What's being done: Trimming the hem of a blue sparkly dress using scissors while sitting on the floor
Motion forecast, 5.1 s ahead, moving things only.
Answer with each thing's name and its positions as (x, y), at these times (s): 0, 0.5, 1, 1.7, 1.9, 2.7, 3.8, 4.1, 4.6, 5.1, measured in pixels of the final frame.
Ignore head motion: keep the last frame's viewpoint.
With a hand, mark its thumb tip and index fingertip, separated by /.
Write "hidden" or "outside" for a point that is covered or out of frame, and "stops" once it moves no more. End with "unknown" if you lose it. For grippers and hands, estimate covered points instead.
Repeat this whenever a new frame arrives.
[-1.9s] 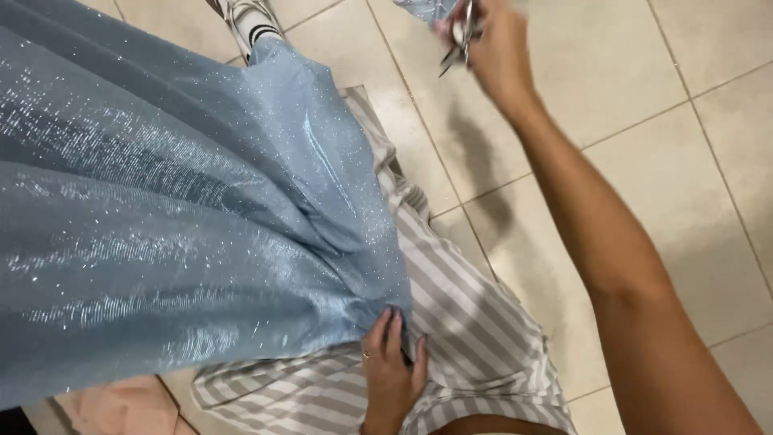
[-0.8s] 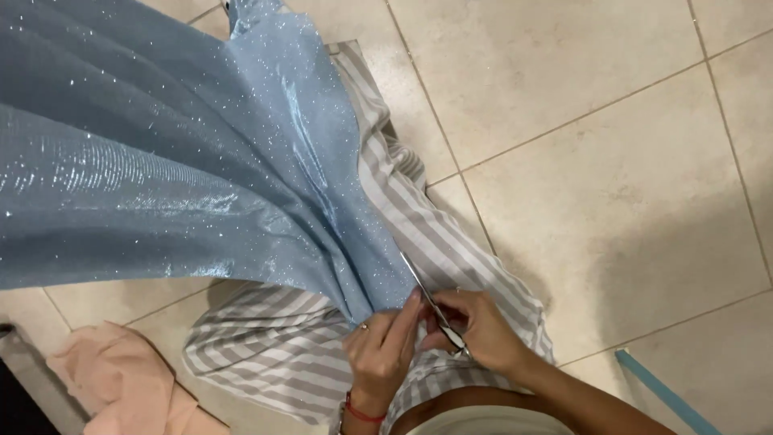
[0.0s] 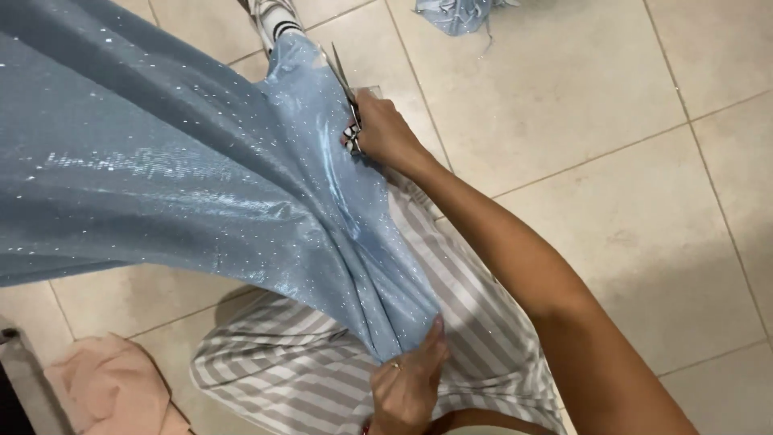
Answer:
metal scissors: (351, 106) (400, 129) (473, 350) (466, 341) (466, 341) (463, 336) (463, 329) (463, 324) (463, 316) (463, 312)
blue sparkly dress: (205, 169) (224, 174) (277, 175) stops
left hand: (443, 346)/(438, 347) (448, 337)/(444, 322) (438, 337)/(447, 324) (440, 341)/(441, 326) (440, 344)/(443, 325) (435, 351)/(441, 334) (434, 353)/(440, 335) (433, 354)/(440, 336) (434, 351)/(436, 344) (438, 355)/(436, 348)
right hand: (352, 126)/(347, 117) (377, 167)/(386, 146) (460, 398)/(459, 357) (443, 375)/(455, 349) (442, 373)/(456, 349) (438, 372)/(453, 350) (439, 360)/(453, 346) (438, 351)/(454, 338) (441, 351)/(456, 340) (439, 338)/(455, 337)

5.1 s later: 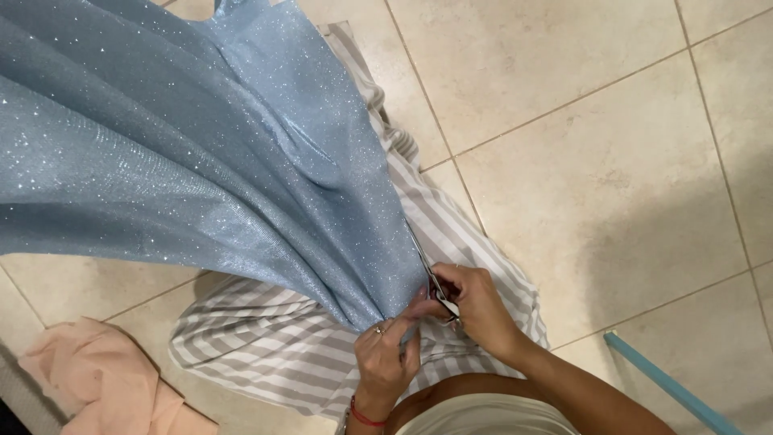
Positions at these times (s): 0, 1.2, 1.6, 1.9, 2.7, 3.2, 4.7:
metal scissors: (432, 279) (426, 257) (422, 255) (419, 253) (417, 247) (415, 240) (408, 235)
blue sparkly dress: (208, 143) (210, 139) (203, 141) (196, 142) (187, 143) (181, 142) (178, 140)
left hand: (412, 324)/(408, 319) (411, 328)/(404, 323) (410, 330)/(403, 329) (410, 329)/(401, 334) (412, 333)/(402, 336) (413, 336)/(402, 341) (414, 344)/(408, 353)
right hand: (408, 309)/(425, 305) (402, 298)/(440, 291) (399, 298)/(425, 289) (393, 290)/(419, 283) (395, 282)/(422, 279) (391, 279)/(415, 271) (377, 271)/(417, 264)

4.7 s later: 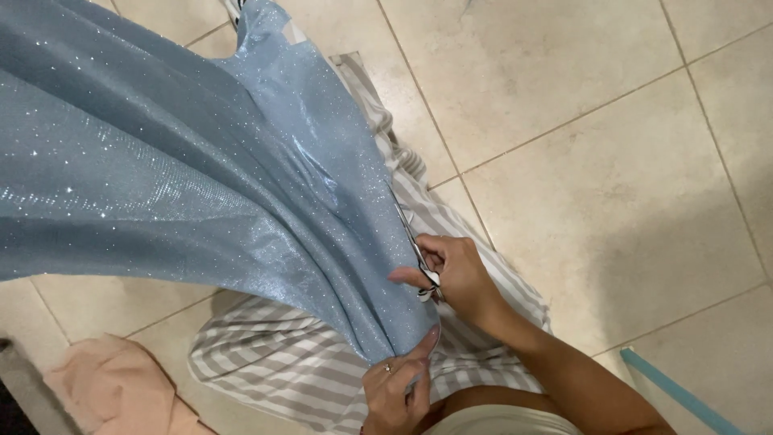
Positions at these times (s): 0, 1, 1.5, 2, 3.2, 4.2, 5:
metal scissors: (418, 250) (412, 244) (413, 239) (489, 212) (483, 261) (484, 331) (454, 307)
blue sparkly dress: (208, 163) (204, 163) (192, 161) (148, 141) (203, 174) (212, 161) (220, 166)
left hand: (424, 358)/(418, 367) (426, 362)/(420, 371) (421, 329)/(402, 318) (386, 264)/(367, 243) (412, 342)/(416, 333) (425, 306)/(428, 300) (424, 319)/(434, 300)
right hand: (388, 285)/(427, 279) (384, 274)/(412, 272) (389, 270)/(410, 272) (465, 231)/(468, 237) (450, 283)/(449, 262) (476, 378)/(470, 349) (440, 347)/(454, 322)

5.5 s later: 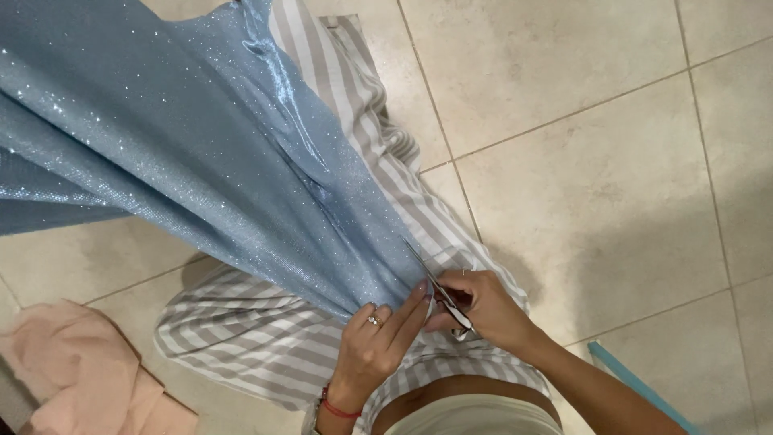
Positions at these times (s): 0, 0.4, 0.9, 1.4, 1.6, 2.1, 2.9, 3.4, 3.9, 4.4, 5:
metal scissors: (442, 295) (445, 291) (442, 287) (447, 283) (442, 278) (442, 276) (435, 262) (432, 258) (438, 258) (441, 265) (433, 257)
blue sparkly dress: (199, 135) (196, 137) (201, 141) (199, 140) (198, 140) (202, 141) (197, 137) (192, 140) (188, 141) stops
right hand: (423, 338)/(441, 311) (431, 338)/(439, 311) (428, 335)/(440, 306) (435, 330)/(443, 306) (428, 325)/(443, 298) (426, 320)/(441, 297) (418, 306)/(449, 286) (415, 300)/(451, 282) (419, 303)/(443, 283) (420, 305)/(440, 285) (417, 297)/(438, 286)

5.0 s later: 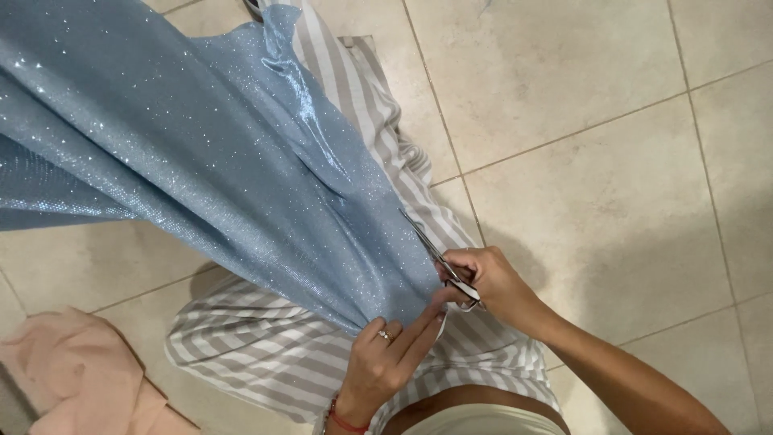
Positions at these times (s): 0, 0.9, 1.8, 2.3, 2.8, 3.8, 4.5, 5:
metal scissors: (446, 265) (444, 261) (439, 252) (433, 246) (428, 238) (346, 114) (346, 258) (366, 261)
blue sparkly dress: (208, 145) (211, 140) (217, 142) (221, 139) (219, 138) (88, 90) outside outside
left hand: (423, 327)/(435, 315) (430, 332)/(439, 319) (434, 340)/(445, 324) (434, 339)/(444, 325) (434, 340)/(445, 325) (305, 235)/(321, 221) (302, 183)/(322, 160) (274, 155)/(270, 151)
right hand: (429, 304)/(450, 293) (428, 297)/(453, 291) (419, 289)/(461, 282) (410, 280)/(455, 275) (401, 271)/(442, 265) (317, 143)/(340, 148) (333, 266)/(332, 259) (350, 268)/(350, 259)

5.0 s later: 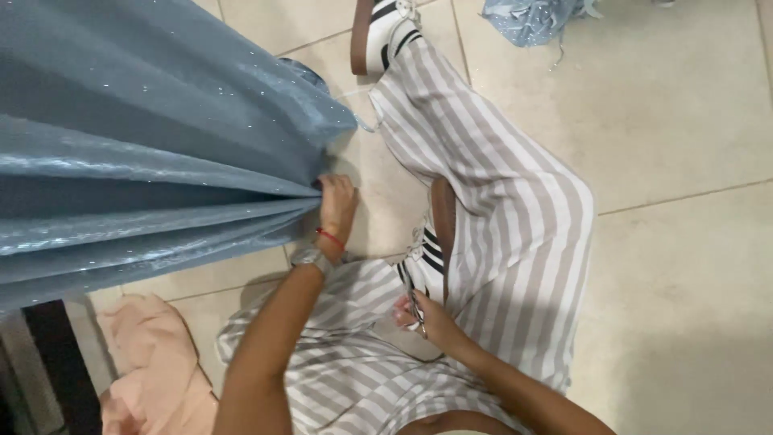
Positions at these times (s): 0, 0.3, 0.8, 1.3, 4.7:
blue sparkly dress: (145, 145) (128, 147) (184, 120) (180, 139) (28, 200)
left hand: (346, 189)/(343, 185) (391, 245)/(400, 229) (326, 190)/(314, 190) (308, 221)/(307, 227) unknown
right hand: (396, 309)/(398, 299) (410, 319)/(405, 316) (394, 317)/(398, 299) (399, 315)/(403, 298) (43, 24)/outside

